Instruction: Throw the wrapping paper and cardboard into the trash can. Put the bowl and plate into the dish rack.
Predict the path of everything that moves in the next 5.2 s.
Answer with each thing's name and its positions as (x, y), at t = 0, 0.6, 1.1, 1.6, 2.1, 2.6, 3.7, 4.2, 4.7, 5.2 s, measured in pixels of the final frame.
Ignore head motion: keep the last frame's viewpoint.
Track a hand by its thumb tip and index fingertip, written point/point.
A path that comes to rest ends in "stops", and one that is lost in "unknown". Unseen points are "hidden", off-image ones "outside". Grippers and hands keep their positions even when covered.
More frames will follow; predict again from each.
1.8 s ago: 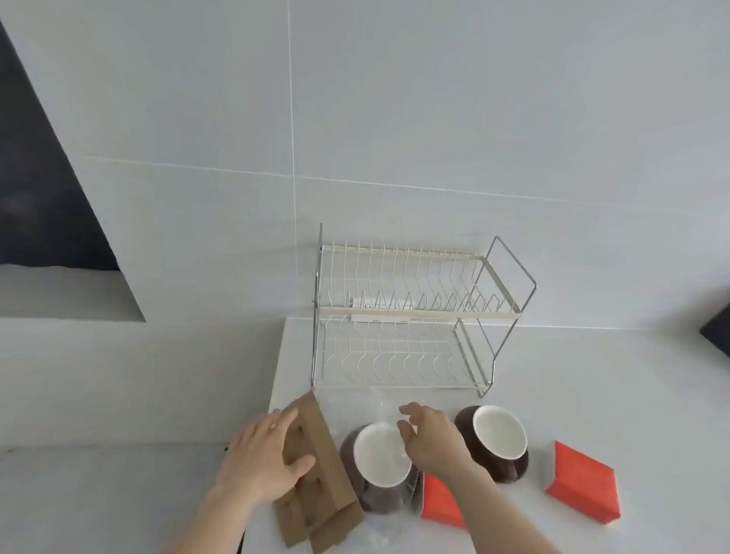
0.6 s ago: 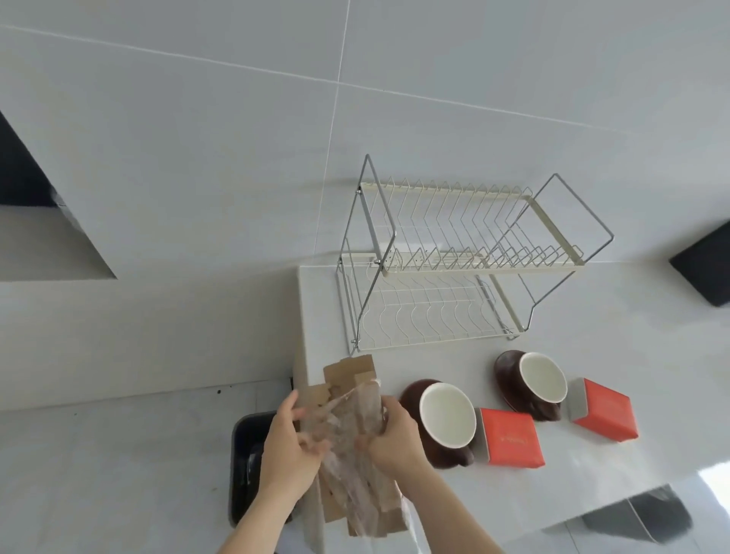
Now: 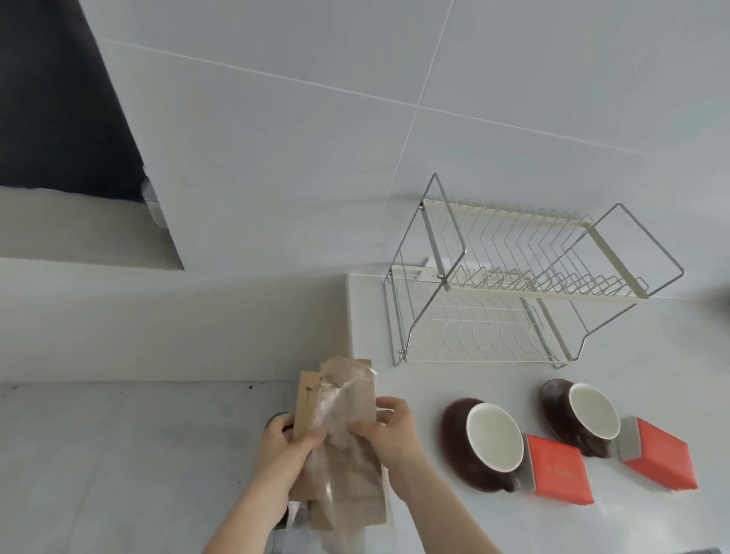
brown cardboard with clear plastic wrap: (340, 443) (279, 473) (285, 486) (289, 463) (287, 456) (287, 456) hidden hidden hidden hidden
brown and white cup with saucer: (487, 442) (487, 442) (487, 442) (487, 442) (487, 442) (487, 442) (487, 442) (483, 443) (504, 424) (518, 353)
left hand: (331, 431)/(309, 421) (249, 463)/(254, 472) (268, 505)/(267, 492) (277, 477)/(284, 486) (282, 464)/(271, 446) (265, 447)/(253, 428) (471, 426)/(439, 391) (476, 431)/(436, 417) (497, 412)/(487, 414) (517, 335)/(497, 349)
right hand: (351, 427)/(371, 407) (292, 471)/(305, 453) (300, 484)/(306, 470) (298, 478)/(303, 463) (294, 470)/(302, 445) (288, 452)/(295, 420) (510, 422)/(524, 392) (516, 430)/(513, 427) (530, 412)/(519, 408) (536, 345)/(540, 349)

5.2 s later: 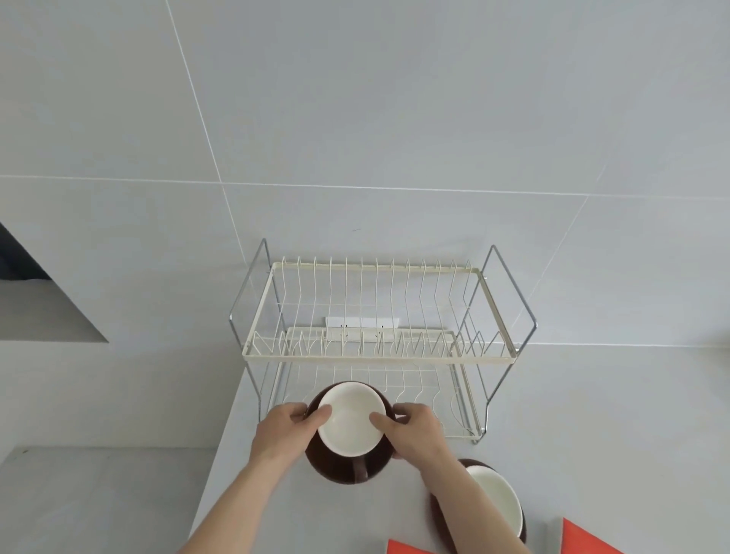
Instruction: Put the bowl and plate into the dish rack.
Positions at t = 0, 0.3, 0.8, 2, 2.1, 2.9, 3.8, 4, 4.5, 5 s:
brown and white cup with saucer: (351, 428) (343, 396) (335, 365) (335, 348) stops
brown and white cup with saucer: (488, 505) (488, 505) (488, 505) (488, 505) (488, 505) (488, 505) (488, 505) (488, 505) (474, 514) (470, 502)
left hand: (329, 408)/(323, 424) (317, 381)/(313, 399) (322, 353)/(313, 357) (314, 346)/(317, 307) (315, 345)/(317, 303) (335, 347)/(316, 310) (431, 462)/(403, 405) (455, 479)/(424, 426) (465, 503)/(429, 478) (456, 492)/(447, 489)
right hand: (373, 418)/(384, 423) (363, 382)/(371, 395) (351, 360)/(363, 374) (346, 337)/(376, 314) (347, 338)/(376, 312) (364, 349)/(398, 328) (465, 476)/(490, 440) (488, 492)/(522, 458) (500, 507)/(519, 505) (502, 501)/(512, 519)

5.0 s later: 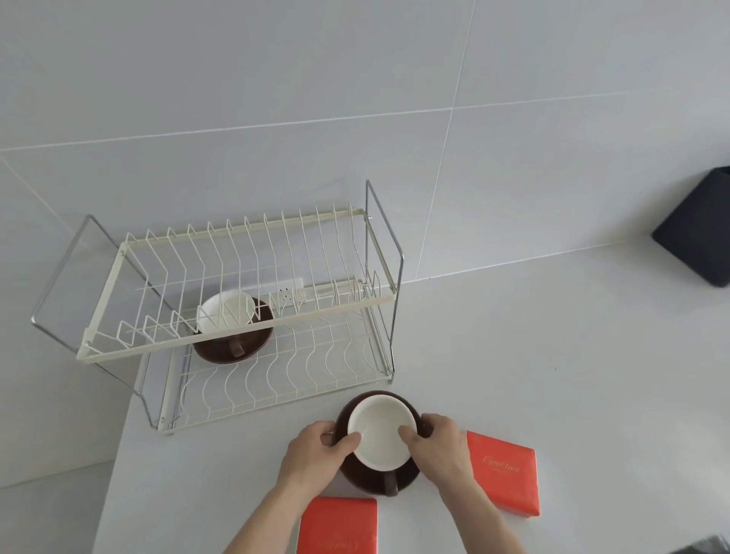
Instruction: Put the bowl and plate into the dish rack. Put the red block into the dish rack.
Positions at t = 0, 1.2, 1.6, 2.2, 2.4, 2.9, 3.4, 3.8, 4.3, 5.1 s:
brown and white cup with saucer: (380, 440) (323, 327) (322, 319) (320, 308) stops
left hand: (359, 437)/(351, 436) (291, 314)/(277, 314) unknown
right hand: (405, 432)/(414, 445) (327, 303)/(332, 313) unknown

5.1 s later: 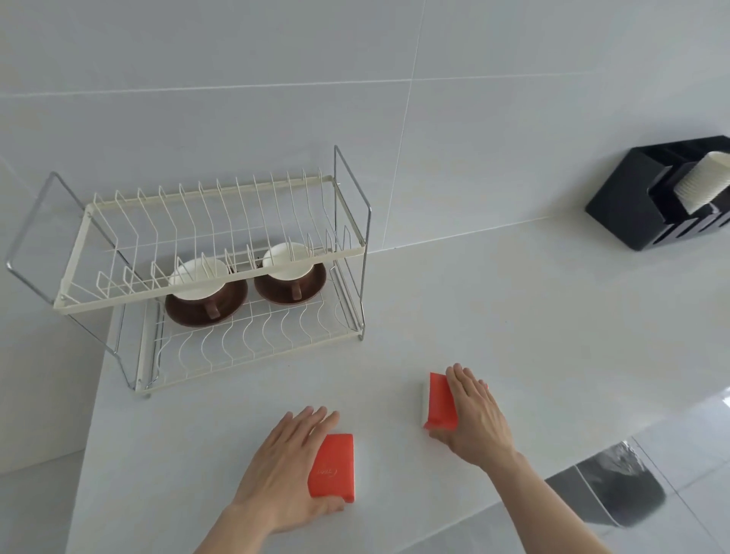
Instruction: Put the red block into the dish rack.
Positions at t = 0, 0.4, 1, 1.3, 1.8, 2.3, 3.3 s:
red block: (326, 467) (325, 461) (331, 254) (230, 115) (153, 178) (194, 236) (195, 241)
red block: (449, 402) (445, 401) (439, 223) (381, 98) (262, 155) (262, 213) (266, 215)
left hand: (350, 504)/(339, 408) (340, 497)/(343, 424) (337, 287)/(333, 213) (237, 143)/(216, 49) (151, 193)/(134, 127) (191, 243)/(182, 190) (186, 241)/(180, 198)
right hand: (425, 424)/(453, 363) (430, 427)/(448, 372) (424, 254)/(455, 191) (370, 143)/(395, 48) (257, 187)/(255, 117) (257, 237)/(254, 185) (269, 231)/(259, 193)

